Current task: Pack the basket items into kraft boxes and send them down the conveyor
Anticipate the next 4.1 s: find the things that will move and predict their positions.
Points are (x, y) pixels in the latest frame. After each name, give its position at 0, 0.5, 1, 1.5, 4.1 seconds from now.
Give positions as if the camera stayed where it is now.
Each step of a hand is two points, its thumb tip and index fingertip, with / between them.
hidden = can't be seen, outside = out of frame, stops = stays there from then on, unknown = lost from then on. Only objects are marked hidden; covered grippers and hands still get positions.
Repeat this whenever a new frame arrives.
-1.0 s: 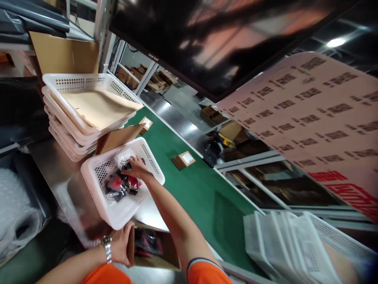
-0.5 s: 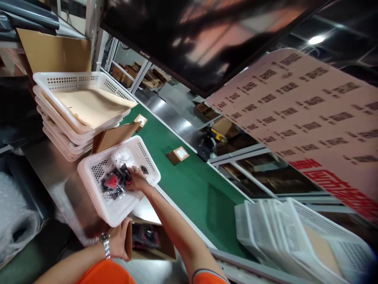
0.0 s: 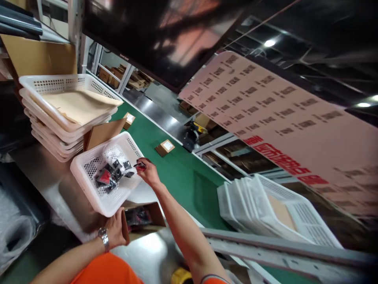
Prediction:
small kraft box: (143, 220) (137, 218) (138, 220) (143, 220) (147, 238)
red and black parts packet: (141, 166) (145, 218) (143, 218) (145, 221) hidden
bunch of red and black packets: (106, 177) (106, 177) (106, 177) (106, 177) (144, 242)
left hand: (126, 244)/(125, 208) (125, 237)/(123, 206) (126, 237)/(124, 207) (125, 238)/(125, 208) (128, 248)/(137, 215)
right hand: (138, 168)/(136, 165) (140, 216)/(146, 204) (145, 225)/(143, 219) (155, 208)/(151, 206) (143, 241)/(136, 233)

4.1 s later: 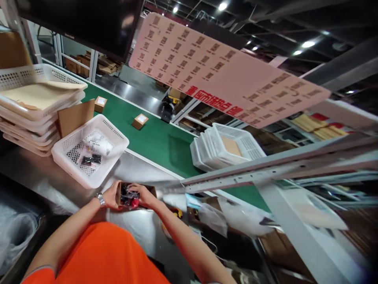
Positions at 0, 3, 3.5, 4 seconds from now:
black parts packet: (91, 160) (86, 146) (142, 207) (137, 202)
left hand: (122, 209)/(125, 183) (93, 153)/(94, 154) (144, 206)/(139, 201) (143, 201)/(143, 195)
right hand: (133, 200)/(126, 195) (154, 196)/(153, 190) (158, 208)/(157, 213) (146, 205)/(145, 193)

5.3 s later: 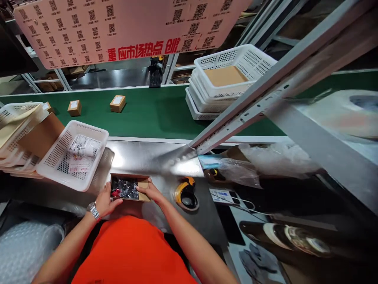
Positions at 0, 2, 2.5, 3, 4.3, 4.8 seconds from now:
small kraft box: (129, 189) (129, 193) (131, 191) (140, 195) (136, 200) (132, 197)
yellow tape dispenser: (187, 195) (187, 195) (187, 195) hidden (142, 191) (144, 192)
left hand: (120, 199)/(112, 181) (121, 187)/(120, 186) (121, 181)/(120, 180) (132, 180)/(131, 180) (132, 176)/(130, 185) (116, 167)/(115, 169)
right hand: (136, 188)/(141, 179) (136, 190)/(143, 184) (156, 185)/(161, 183) unknown

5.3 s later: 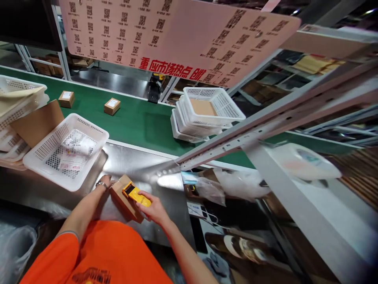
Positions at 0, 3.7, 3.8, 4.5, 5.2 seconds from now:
small kraft box: (126, 199) (140, 192) stops
yellow tape dispenser: (136, 196) (173, 200) stops
white shipping label: (77, 146) hidden hidden (141, 211) (181, 283)
right hand: (136, 203)/(136, 194) (133, 195)/(140, 181) (134, 195)/(139, 181) (147, 217)/(141, 216) outside

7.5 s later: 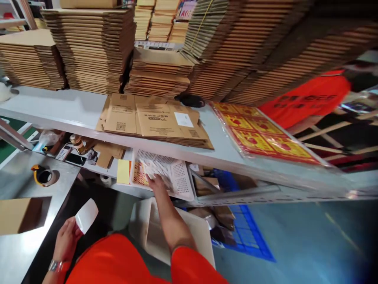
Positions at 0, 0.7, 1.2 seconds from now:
white shipping label: (86, 215) (47, 202) hidden
left hand: (80, 218)/(77, 219) (39, 233)/(47, 233) (7, 250)/(13, 253)

